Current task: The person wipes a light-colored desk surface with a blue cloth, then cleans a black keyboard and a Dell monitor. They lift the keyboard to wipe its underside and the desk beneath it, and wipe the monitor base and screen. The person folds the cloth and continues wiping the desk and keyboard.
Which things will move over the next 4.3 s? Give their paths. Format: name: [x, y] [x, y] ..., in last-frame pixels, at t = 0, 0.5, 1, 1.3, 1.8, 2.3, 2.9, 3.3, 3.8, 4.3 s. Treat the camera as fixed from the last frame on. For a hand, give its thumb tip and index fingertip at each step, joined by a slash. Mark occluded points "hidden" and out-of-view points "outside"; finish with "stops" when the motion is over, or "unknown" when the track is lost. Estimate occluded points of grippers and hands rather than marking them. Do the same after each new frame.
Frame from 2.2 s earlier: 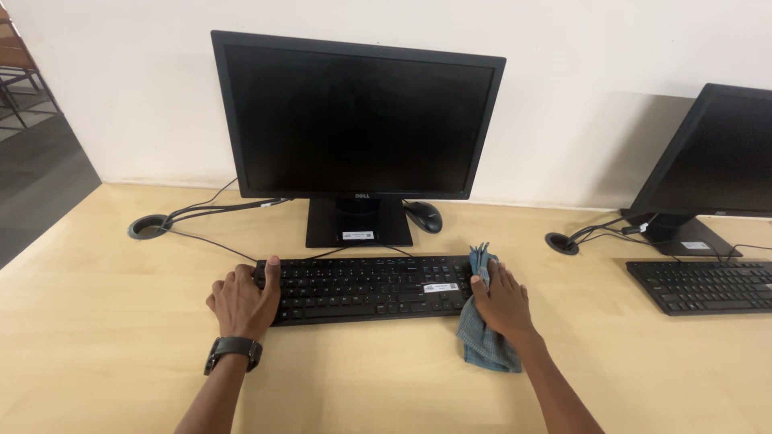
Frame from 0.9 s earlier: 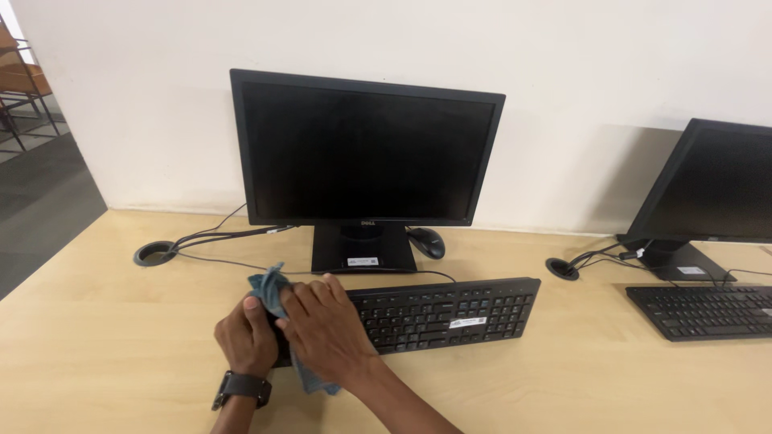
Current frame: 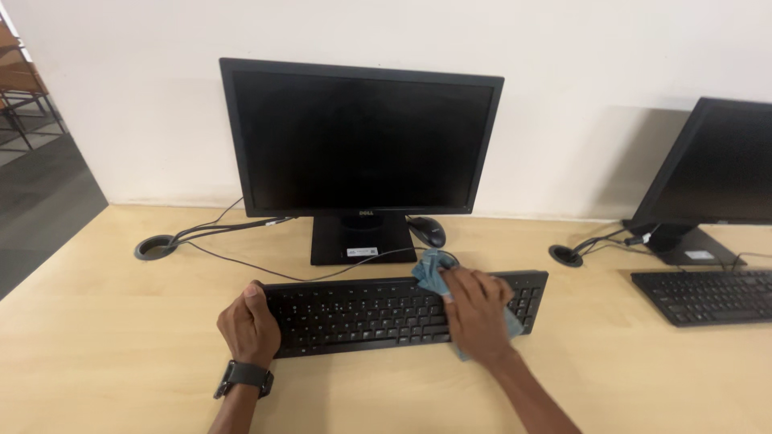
blue cloth: [458, 301] [544, 300] [519, 284] [518, 302] [537, 292] [559, 316] [621, 331] [698, 339] [708, 330] [665, 362]
black keyboard: [401, 312] [401, 312] [399, 313] [400, 310] [402, 309] [398, 315] [476, 284] stops
left hand: [248, 282]/[264, 303] [251, 280]/[264, 302] [246, 283]/[260, 306] [253, 280]/[266, 303] [253, 277]/[264, 306] [287, 283]/[270, 304] [390, 295]/[350, 276] [551, 332]/[523, 293] [663, 382]/[635, 331] [648, 413]/[604, 347]
right hand: [446, 298]/[445, 273] [500, 281]/[502, 268] [515, 276]/[509, 269] [471, 280]/[468, 271] [549, 275]/[539, 274] [568, 309]/[566, 301] [573, 315]/[582, 299] [645, 325]/[664, 302] [664, 321]/[684, 305] [627, 353]/[648, 331]

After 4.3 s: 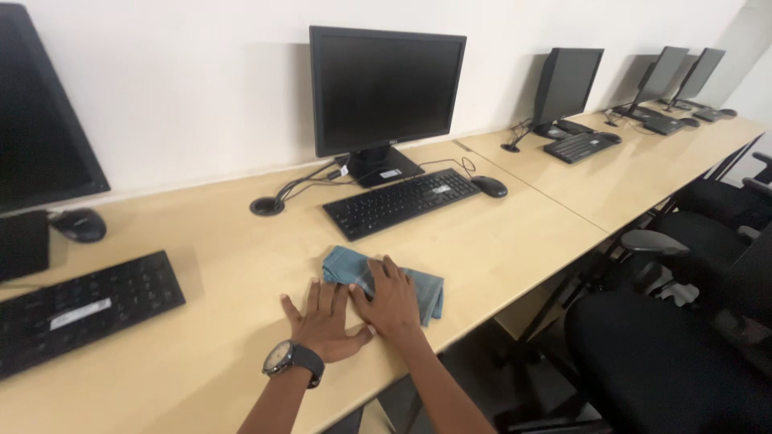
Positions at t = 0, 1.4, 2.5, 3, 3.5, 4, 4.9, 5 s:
blue cloth: [386, 282] [400, 277] [444, 219] [444, 218] [445, 214] [447, 201] [456, 233] [451, 236]
left hand: [373, 333]/[344, 285] [394, 302]/[384, 271] [438, 227]/[417, 205] [444, 224]/[424, 201] [446, 222]/[427, 205] [451, 215]/[432, 199] [407, 305]/[369, 322] [401, 318]/[357, 343]
right hand: [355, 286]/[374, 259] [428, 272]/[413, 254] [447, 238]/[436, 212] [449, 240]/[435, 211] [452, 236]/[437, 208] [456, 223]/[439, 199] [458, 245]/[451, 240] [455, 252]/[448, 242]

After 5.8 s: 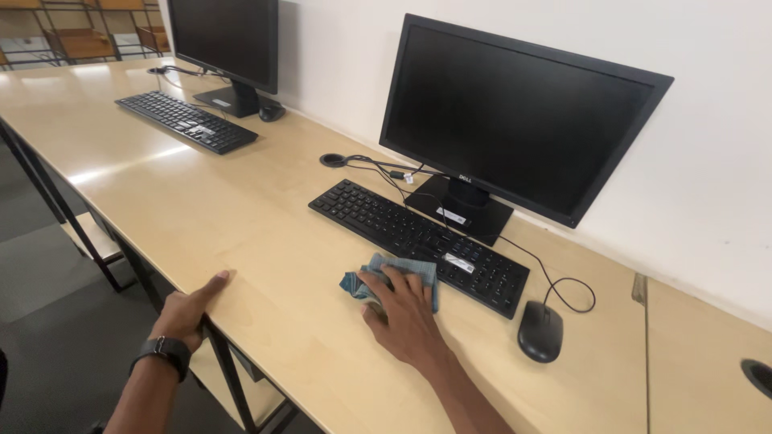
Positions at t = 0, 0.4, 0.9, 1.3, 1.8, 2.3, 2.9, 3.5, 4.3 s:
blue cloth: [393, 278] [417, 287] [488, 285] [521, 276] [560, 286] [593, 317] [664, 389] outside [672, 353]
black keyboard: [417, 244] [417, 244] [417, 244] [482, 230] [510, 227] [581, 271] [639, 319] [745, 384] outside
left hand: [226, 275]/[220, 286] [262, 281]/[258, 285] [378, 209]/[361, 164] [456, 263]/[444, 209] [457, 238]/[425, 211] [516, 303]/[504, 242] [552, 265]/[557, 272] [667, 402]/[670, 372] [487, 235]/[469, 215]
right hand: [366, 313]/[365, 276] [406, 313]/[403, 277] [476, 292]/[481, 271] [521, 267]/[537, 271] [549, 288]/[579, 271] [588, 301]/[601, 293] [715, 370]/[709, 375] outside [640, 293]/[658, 317]

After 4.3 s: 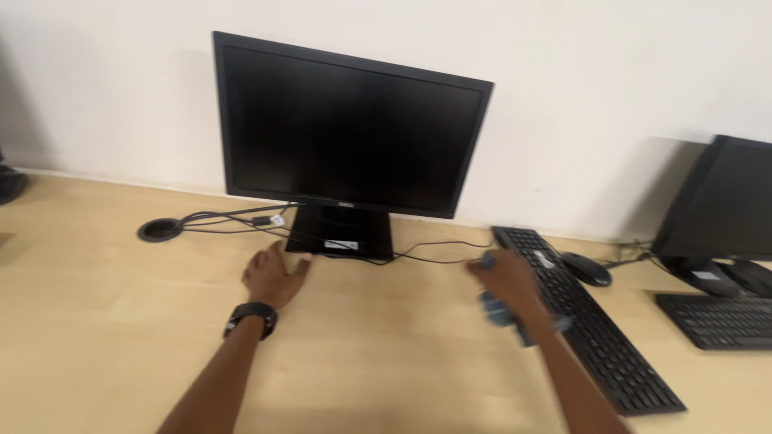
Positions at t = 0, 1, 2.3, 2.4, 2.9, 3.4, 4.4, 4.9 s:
blue cloth: [507, 307] [388, 300] [388, 300] [388, 300] [388, 300] [388, 300] [364, 294] [377, 273]
black Dell monitor: [347, 129] [347, 129] [383, 160] [387, 162] [323, 150] [230, 142] [238, 140] [238, 140]
thin black cables: [428, 251] [428, 251] [428, 251] [428, 251] [428, 251] [428, 251] [389, 261] [434, 260]
left hand: [309, 260]/[278, 242] [331, 253]/[298, 236] [339, 260]/[326, 283] [335, 263]/[324, 283] [286, 253]/[280, 253] [236, 238]/[220, 243] [318, 262]/[306, 258] [367, 254]/[366, 252]
right hand: [466, 264]/[484, 279] [363, 261]/[402, 239] [366, 250]/[387, 250] [366, 252]/[391, 252] [314, 246]/[336, 244] [241, 232]/[256, 227] [347, 290]/[346, 261] [369, 276]/[377, 245]

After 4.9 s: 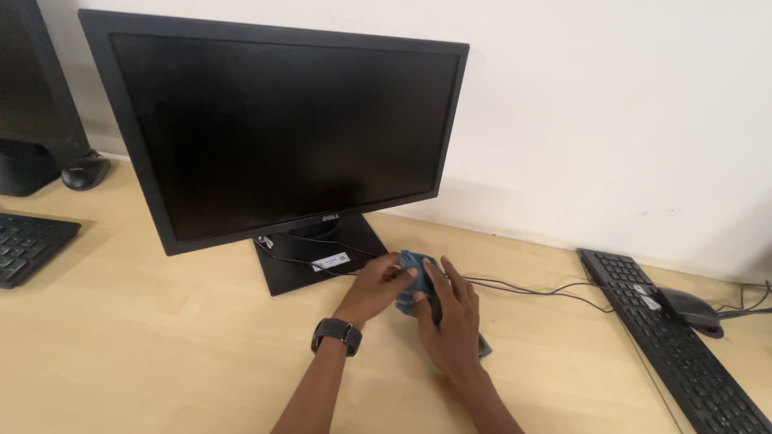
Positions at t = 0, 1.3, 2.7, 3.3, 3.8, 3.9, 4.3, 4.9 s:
blue cloth: [428, 295] [396, 285] [432, 245] [378, 229] [375, 224] [376, 225] [377, 226] [420, 228]
thin black cables: [501, 285] [501, 285] [483, 283] [456, 281] [450, 279] [450, 280] [448, 283] [440, 282]
left hand: [417, 270]/[416, 266] [374, 276]/[373, 260] [368, 260]/[356, 247] [374, 269]/[366, 253] [379, 273]/[372, 252] [378, 272]/[371, 252] [376, 272]/[371, 252] [379, 272]/[372, 241]
right hand: [418, 297]/[429, 262] [411, 261]/[433, 219] [415, 241]/[420, 232] [377, 246]/[363, 232] [369, 237]/[366, 227] [371, 247]/[367, 228] [369, 241]/[365, 223] [414, 240]/[411, 220]

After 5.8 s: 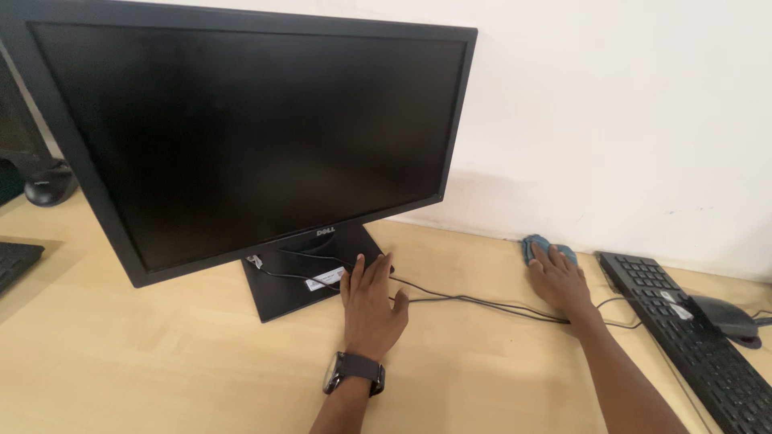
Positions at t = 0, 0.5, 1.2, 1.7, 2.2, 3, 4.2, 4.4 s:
blue cloth: [548, 252] [563, 256] [552, 258] [426, 244] [564, 263] [571, 261] [542, 309] [496, 310]
thin black cables: [464, 299] [464, 299] [464, 299] [464, 299] [465, 315] [471, 313] [491, 298] [494, 292]
left hand: [401, 292]/[387, 255] [402, 295]/[389, 257] [407, 302]/[395, 260] [418, 315]/[408, 270] [407, 313]/[407, 307] [414, 310]/[415, 307] [421, 292]/[436, 284] [416, 297]/[434, 292]
right hand: [535, 262]/[537, 244] [550, 259]/[570, 242] [539, 270]/[552, 251] [416, 268]/[416, 258] [542, 279]/[551, 269] [560, 274]/[571, 260] [529, 294]/[538, 288] [472, 308]/[465, 292]

